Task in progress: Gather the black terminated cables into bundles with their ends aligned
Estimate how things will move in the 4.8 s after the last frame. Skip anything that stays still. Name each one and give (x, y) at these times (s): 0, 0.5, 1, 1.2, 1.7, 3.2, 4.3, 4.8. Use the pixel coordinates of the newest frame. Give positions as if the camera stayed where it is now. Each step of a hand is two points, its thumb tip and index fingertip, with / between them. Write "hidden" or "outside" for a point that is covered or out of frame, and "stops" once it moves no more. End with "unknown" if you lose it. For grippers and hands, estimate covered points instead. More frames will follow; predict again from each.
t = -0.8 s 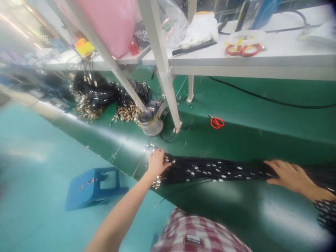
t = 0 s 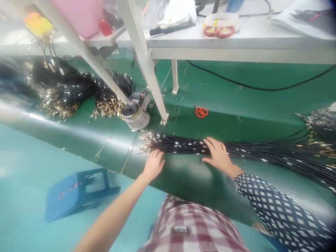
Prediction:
bundle of black cables with metal connectors: (218, 148) (216, 167) (217, 175) (216, 172) (212, 170) (213, 175) (203, 185) (215, 212)
left hand: (162, 159)/(164, 154) (178, 174)/(182, 161) (164, 175)/(166, 164) (158, 178)/(161, 166) (146, 172)/(148, 169) (167, 185)/(167, 185) (168, 189)/(168, 190) (194, 239)/(178, 196)
right hand: (203, 155)/(203, 140) (210, 177)/(199, 171) (205, 183)/(205, 174) (203, 175)/(203, 164) (197, 180)/(192, 175) (193, 178)/(190, 174) (183, 196)/(177, 188) (227, 245)/(200, 216)

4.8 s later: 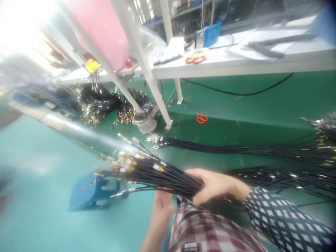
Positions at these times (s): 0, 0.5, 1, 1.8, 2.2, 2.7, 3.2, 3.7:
bundle of black cables with metal connectors: (192, 185) (264, 199) (241, 192) (219, 178) (221, 168) (235, 173) (244, 173) (246, 173)
left hand: (173, 201)/(169, 178) (271, 181)/(247, 155) (235, 163)/(226, 148) (220, 166)/(219, 145) (233, 181)/(214, 148) (235, 164)/(221, 154) (227, 155)/(220, 149) (219, 153)/(224, 156)
right hand: (196, 206)/(181, 188) (263, 192)/(240, 165) (237, 167)/(230, 170) (212, 198)/(205, 165) (213, 179)/(211, 175) (215, 192)/(212, 174) (222, 192)/(214, 169) (224, 184)/(220, 172)

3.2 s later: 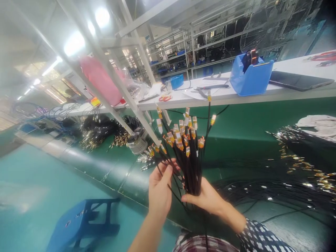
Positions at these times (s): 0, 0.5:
right hand: (181, 200)/(179, 182) (185, 194)/(186, 184)

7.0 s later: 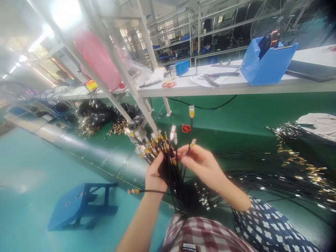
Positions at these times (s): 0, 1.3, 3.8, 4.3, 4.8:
bundle of black cables with metal connectors: (184, 190) (186, 186) outside hidden hidden
left hand: (163, 150)/(170, 149) (173, 150)/(171, 151) unknown
right hand: (181, 159)/(176, 153) (180, 217)/(180, 220) outside outside unknown

